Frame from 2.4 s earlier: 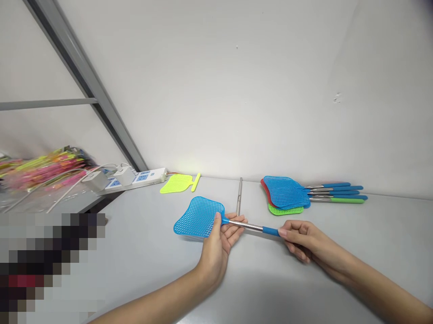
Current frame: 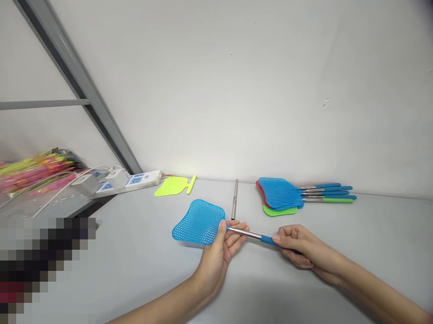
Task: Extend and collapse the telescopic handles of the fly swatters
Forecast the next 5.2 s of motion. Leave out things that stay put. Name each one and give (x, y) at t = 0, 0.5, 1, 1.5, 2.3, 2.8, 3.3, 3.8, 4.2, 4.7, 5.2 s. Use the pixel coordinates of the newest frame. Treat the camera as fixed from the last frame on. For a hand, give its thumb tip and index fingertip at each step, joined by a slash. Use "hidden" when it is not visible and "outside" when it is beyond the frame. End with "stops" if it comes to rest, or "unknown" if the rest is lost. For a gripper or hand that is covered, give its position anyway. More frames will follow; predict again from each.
blue fly swatter: (235, 230) (238, 231) (235, 228) (236, 231) (237, 233) (239, 233) (239, 235) (241, 234) (244, 233) (248, 234) (248, 218)
left hand: (228, 221)/(237, 224) (230, 220)/(240, 224) (227, 219)/(235, 219) (228, 221)/(238, 222) (229, 223)/(242, 226) (231, 222)/(241, 226) (231, 225)/(245, 230) (233, 223)/(243, 231) (235, 223)/(245, 229) (236, 224)/(247, 230) (225, 213)/(234, 214)
right hand: (274, 237)/(289, 248) (276, 234)/(276, 254) (270, 239)/(274, 246) (272, 237)/(282, 253) (278, 242)/(282, 254) (270, 244)/(281, 264) (274, 245)/(279, 260) (274, 239)/(273, 254) (274, 245)/(285, 264) (278, 238)/(277, 258) (290, 220)/(299, 232)

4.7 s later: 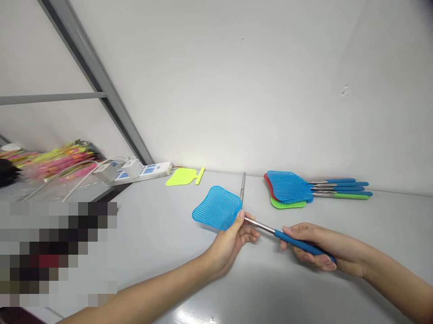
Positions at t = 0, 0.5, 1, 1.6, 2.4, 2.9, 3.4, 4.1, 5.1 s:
blue fly swatter: (254, 222) (255, 208) (291, 188) (308, 182) (308, 197) (311, 200) (317, 184) (307, 179) (309, 185)
neon yellow swatter head: (182, 176) (182, 176) (182, 176) (181, 176) (189, 193) (192, 199) (189, 218) (212, 233) (210, 233)
neon yellow handle grip: (200, 176) (200, 176) (200, 176) (200, 174) (213, 187) (217, 193) (220, 212) (248, 245) (241, 237)
left hand: (243, 212)/(253, 219) (232, 202)/(240, 204) (225, 190)/(228, 188) (202, 187)/(201, 178) (216, 201)/(214, 204) (221, 208)/(215, 216) (222, 224)/(209, 242) (251, 277)/(247, 283) (245, 276)/(249, 248)
right hand: (284, 227)/(283, 246) (297, 211)/(306, 223) (330, 181)/(336, 184) (349, 184)/(351, 182) (347, 189)/(339, 180) (322, 197)/(318, 190) (331, 184)/(329, 179) (316, 179)/(312, 173) (293, 202)/(289, 201)

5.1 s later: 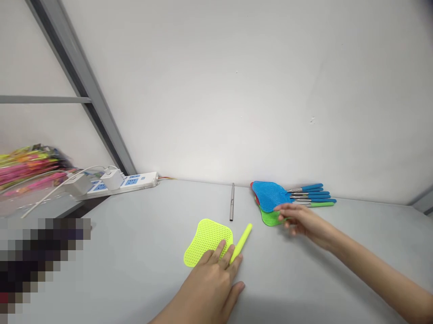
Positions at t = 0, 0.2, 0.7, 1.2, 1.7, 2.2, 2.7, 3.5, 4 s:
neon yellow swatter head: (209, 244) (208, 243) (212, 241) (211, 239) (212, 241) (210, 250) (207, 252) (206, 256) (214, 246)
neon yellow handle grip: (241, 244) (256, 251) (289, 242) (292, 230) (296, 229) stops
telescopic metal rod: (232, 202) (232, 202) (232, 202) (232, 202) (232, 202) (234, 203) (262, 246) (269, 237) (269, 237)
left hand: (242, 285)/(244, 258) (252, 297)/(260, 267) (225, 261)/(229, 234) (229, 258)/(227, 233) (230, 259)/(227, 233) (234, 275)/(223, 244) (220, 283)/(219, 231) (219, 276)/(216, 238) (226, 267)/(222, 222)
right hand: (280, 210)/(276, 209) (261, 236)/(258, 248) (278, 235)/(295, 237) (288, 230)/(284, 226) (280, 215)/(278, 219) (230, 213)/(233, 219) (289, 257)/(296, 274) (295, 239)/(296, 244) (295, 240)/(297, 245)

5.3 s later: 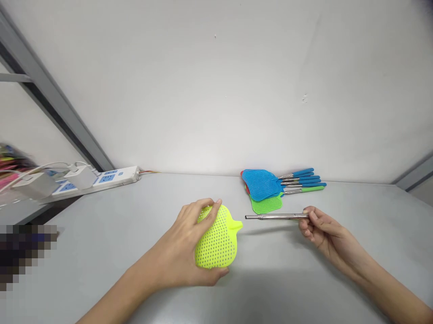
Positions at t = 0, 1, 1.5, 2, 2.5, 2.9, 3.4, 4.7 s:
neon yellow swatter head: (212, 239) (211, 249) (213, 252) (216, 240) (214, 240) (219, 249) (222, 256) (194, 267)
telescopic metal rod: (278, 216) (277, 227) (278, 236) (279, 239) (277, 242) (280, 246) (284, 254) (272, 275)
left hand: (220, 270)/(224, 204) (218, 276)/(233, 219) (222, 283)/(237, 223) (231, 258)/(229, 205) (224, 229)/(230, 221) (230, 237)/(231, 234) (236, 247)/(236, 242) (247, 280)/(242, 288)
right hand: (309, 212)/(308, 217) (311, 213)/(312, 227) (305, 228)/(314, 251) (300, 237)/(311, 255) (296, 245)/(301, 261) (297, 245)/(301, 263) (299, 251)/(307, 272) (291, 267)/(287, 291)

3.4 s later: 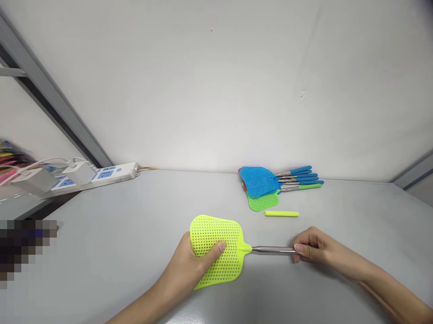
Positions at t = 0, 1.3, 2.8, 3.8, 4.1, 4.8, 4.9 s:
neon yellow swatter head: (216, 251) (189, 262) (171, 253) (165, 256) (166, 256) (170, 256) (172, 258)
neon yellow handle grip: (281, 213) (281, 213) (292, 224) (287, 234) (282, 238) (300, 253) (295, 263)
telescopic metal rod: (278, 250) (264, 269) (247, 231) (243, 239) (242, 242) (251, 253) (250, 260)
left hand: (230, 242)/(230, 238) (240, 274)/(235, 282) (227, 237)/(217, 252) (223, 244)/(225, 249) (225, 247)/(228, 251) (233, 258)/(236, 256) (237, 267)/(240, 264)
right hand: (293, 247)/(300, 267) (283, 263)/(279, 286) (293, 222)/(289, 226) (288, 224)/(282, 229) (285, 229)/(276, 237) (300, 211)/(283, 211) (294, 220)/(276, 221)

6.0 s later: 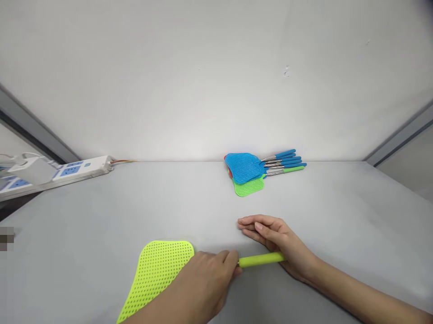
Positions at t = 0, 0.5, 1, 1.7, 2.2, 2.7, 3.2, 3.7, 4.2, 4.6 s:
neon yellow swatter head: (159, 278) (159, 275) (159, 263) (176, 265) (179, 255) (180, 251) (175, 247) (181, 261) (188, 271) (183, 252)
neon yellow handle grip: (262, 259) (263, 257) (257, 258) (274, 259) (278, 265) (279, 266) (282, 261) (282, 266) (282, 271) (282, 275)
telescopic metal rod: (238, 263) (236, 261) (230, 259) (241, 260) (245, 263) (243, 262) (243, 256) (249, 275) (246, 285) hidden
left hand: (231, 270)/(230, 279) (238, 264)/(228, 276) (233, 264)/(222, 271) (225, 266)/(217, 278) (228, 265)/(219, 276) (225, 264)/(218, 272) (219, 258)/(210, 270) (232, 276)/(222, 285) (239, 292)/(234, 296) (232, 271)/(222, 279)
right hand: (256, 223)/(244, 222) (256, 223)/(244, 227) (253, 264)/(247, 272) (258, 258)/(270, 273) (261, 253)/(279, 278) (261, 254)/(281, 276) (263, 251)/(284, 272) (262, 280)/(273, 300) (249, 288)/(266, 306) (240, 271)/(256, 284)

